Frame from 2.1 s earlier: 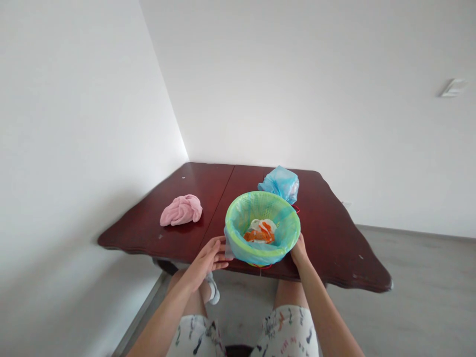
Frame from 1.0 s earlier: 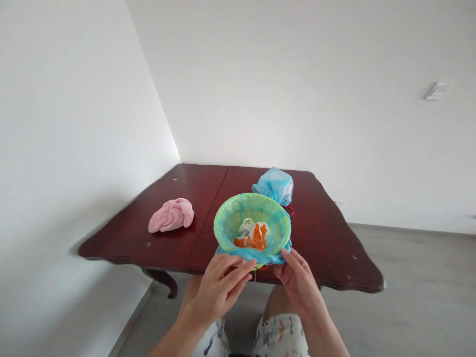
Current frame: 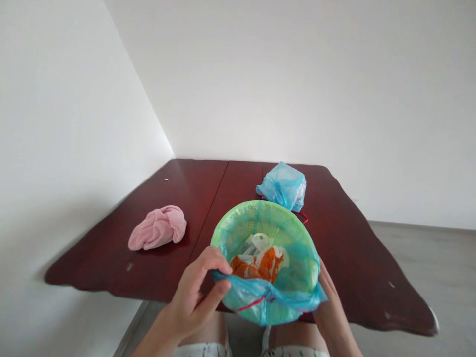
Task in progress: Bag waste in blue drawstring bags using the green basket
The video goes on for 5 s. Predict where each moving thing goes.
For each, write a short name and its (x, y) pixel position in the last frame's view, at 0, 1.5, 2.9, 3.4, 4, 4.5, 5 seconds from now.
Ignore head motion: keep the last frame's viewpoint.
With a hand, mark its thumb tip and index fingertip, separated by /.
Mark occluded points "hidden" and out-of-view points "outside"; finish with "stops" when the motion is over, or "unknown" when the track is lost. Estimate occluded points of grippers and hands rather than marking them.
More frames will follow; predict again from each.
blue drawstring bag with orange and white waste: (266, 270) (257, 254) (269, 258) (274, 260) (275, 292) (271, 286) (289, 326)
left hand: (223, 290)/(225, 272) (210, 229)/(215, 217) (239, 223)/(248, 217) (203, 219)/(209, 211) (287, 287)/(294, 265) (256, 259)/(259, 258) (232, 257)/(241, 243)
right hand: (312, 260)/(306, 254) (297, 228)/(296, 225) (284, 239)/(269, 230) (352, 257)/(361, 239) (299, 296)/(294, 263) (417, 321)/(396, 305) outside/(450, 338)

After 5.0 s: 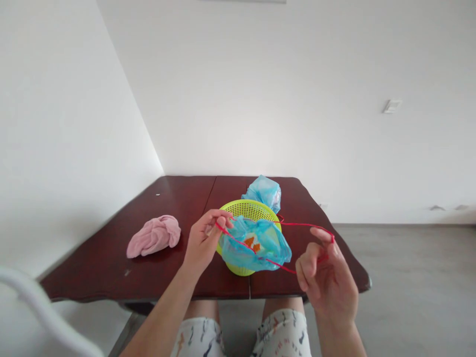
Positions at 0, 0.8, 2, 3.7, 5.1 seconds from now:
blue drawstring bag with orange and white waste: (254, 246) (247, 250) (241, 248) (245, 275) (245, 245)
left hand: (225, 219)/(230, 218) (208, 258)/(200, 241) (145, 223)/(189, 216) (246, 252)/(256, 225) (233, 230)/(237, 232)
right hand: (328, 243)/(312, 231) (245, 243)/(237, 242) (320, 242)/(305, 240) (241, 245)/(241, 222) (269, 234)/(259, 239)

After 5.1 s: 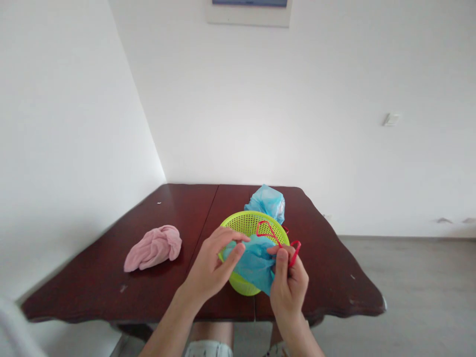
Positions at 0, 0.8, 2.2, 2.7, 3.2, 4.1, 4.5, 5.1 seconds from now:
blue drawstring bag with orange and white waste: (255, 262) (256, 269) (260, 265) (259, 266) (259, 268) (266, 274) (270, 273) (271, 269)
left hand: (242, 244)/(245, 247) (259, 248)/(255, 252) unknown
right hand: (280, 250)/(269, 255) (254, 258)/(250, 271) (256, 264)/(256, 281) (266, 262)/(244, 254) (265, 259)/(242, 259) (286, 262)/(280, 261) (304, 265)/(300, 262) (274, 304)/(267, 305)

